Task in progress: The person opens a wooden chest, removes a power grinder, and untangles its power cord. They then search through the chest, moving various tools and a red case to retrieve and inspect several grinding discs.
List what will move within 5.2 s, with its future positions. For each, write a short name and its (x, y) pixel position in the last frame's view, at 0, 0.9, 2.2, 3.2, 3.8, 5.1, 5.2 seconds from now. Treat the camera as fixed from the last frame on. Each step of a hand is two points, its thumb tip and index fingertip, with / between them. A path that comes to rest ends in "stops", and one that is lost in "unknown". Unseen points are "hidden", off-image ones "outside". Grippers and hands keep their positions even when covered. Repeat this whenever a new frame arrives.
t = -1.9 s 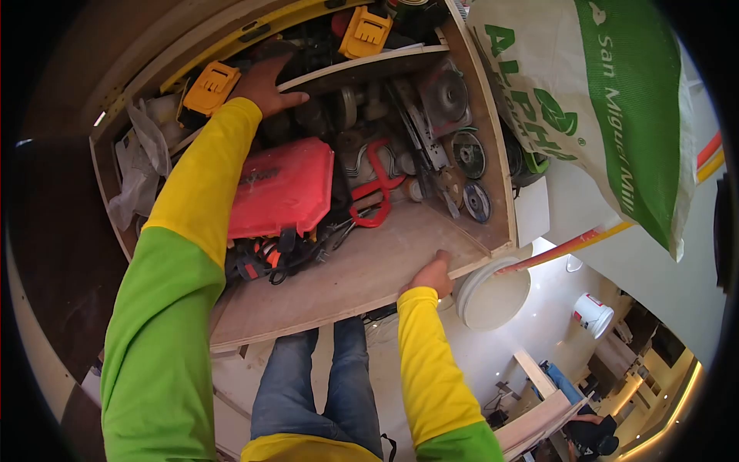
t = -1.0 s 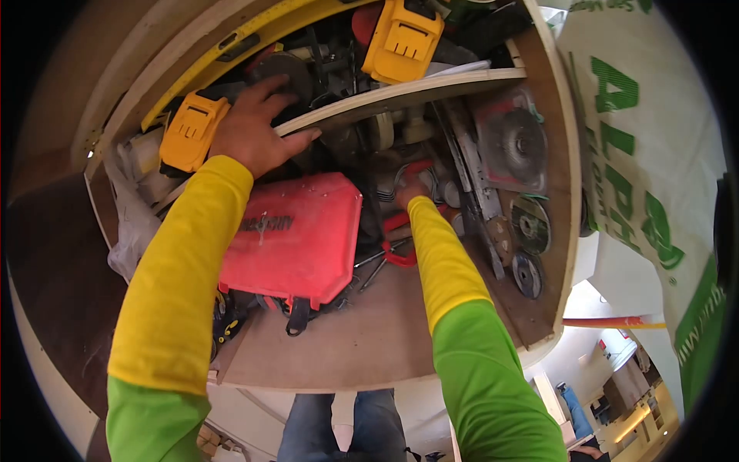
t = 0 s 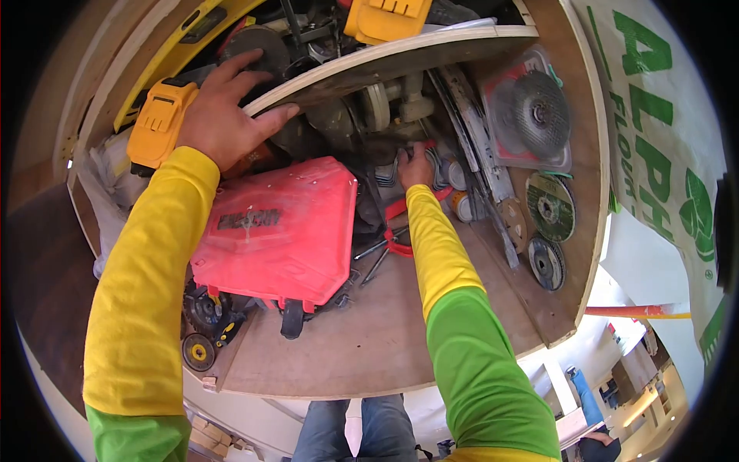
dark abrasive grinding disc with green label and gray back: (536, 113) (536, 113) (486, 180) (498, 206) (434, 332) (493, 225) (514, 172)
silver metal diamond grinding wheel: hidden hidden (547, 116) (458, 123) (389, 274) (322, 388) (326, 398)
right hand: (402, 149)/(414, 137) (477, 159)/(480, 167) (538, 166)/(537, 163) (524, 147)/(512, 149) (458, 299)/(438, 291) (514, 271)/(526, 243) (530, 200)/(545, 181)

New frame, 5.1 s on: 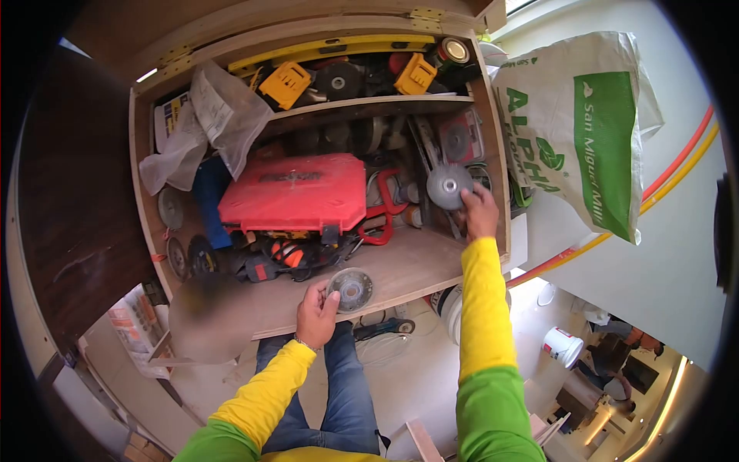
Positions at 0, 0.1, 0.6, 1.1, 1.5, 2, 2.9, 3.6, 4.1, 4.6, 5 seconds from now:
dark abrasive grinding disc with green label and gray back: (449, 186) (458, 164) (472, 138) (468, 138) (468, 138) (468, 138) hidden hidden hidden hidden hidden
silver metal diamond grinding wheel: (350, 290) (356, 294) (358, 297) (362, 301) (359, 300) (376, 334) (493, 436) (524, 420) (511, 408) (483, 436) (489, 433)
left hand: (336, 291)/(334, 282) (341, 294)/(336, 284) (345, 299)/(337, 287) (348, 301)/(341, 289) (345, 299)/(342, 288) (364, 334)/(361, 322) (495, 390)/(494, 384) (519, 345)/(507, 335) (515, 268)/(509, 266) (466, 144)/(456, 134) (496, 135)/(480, 129)
right hand: (465, 187)/(468, 182) (467, 163)/(473, 159) (477, 141)/(490, 142) (460, 285)/(461, 285) (353, 404)/(353, 400) (398, 449)/(396, 446) (491, 445)/(487, 440) (528, 433)/(517, 427) (518, 422)/(506, 414) (490, 444)/(478, 440) unknown

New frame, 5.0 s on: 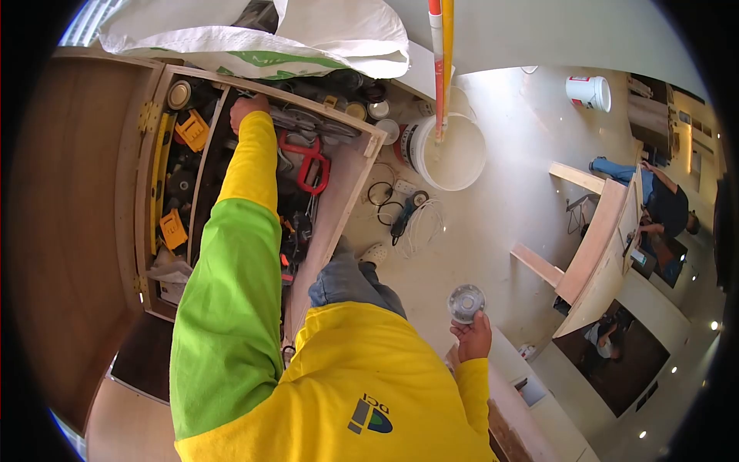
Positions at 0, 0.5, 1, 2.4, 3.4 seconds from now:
dark abrasive grinding disc with green label and gray back: hidden (282, 147) (422, 286) (479, 340) (372, 272)
silver metal diamond grinding wheel: (460, 302) (457, 300) (486, 330) (504, 352) (433, 313)
left hand: (256, 95)/(248, 104) (255, 163)/(261, 165) (374, 293)/(374, 292) (449, 342)/(458, 329) (236, 214)/(236, 202)

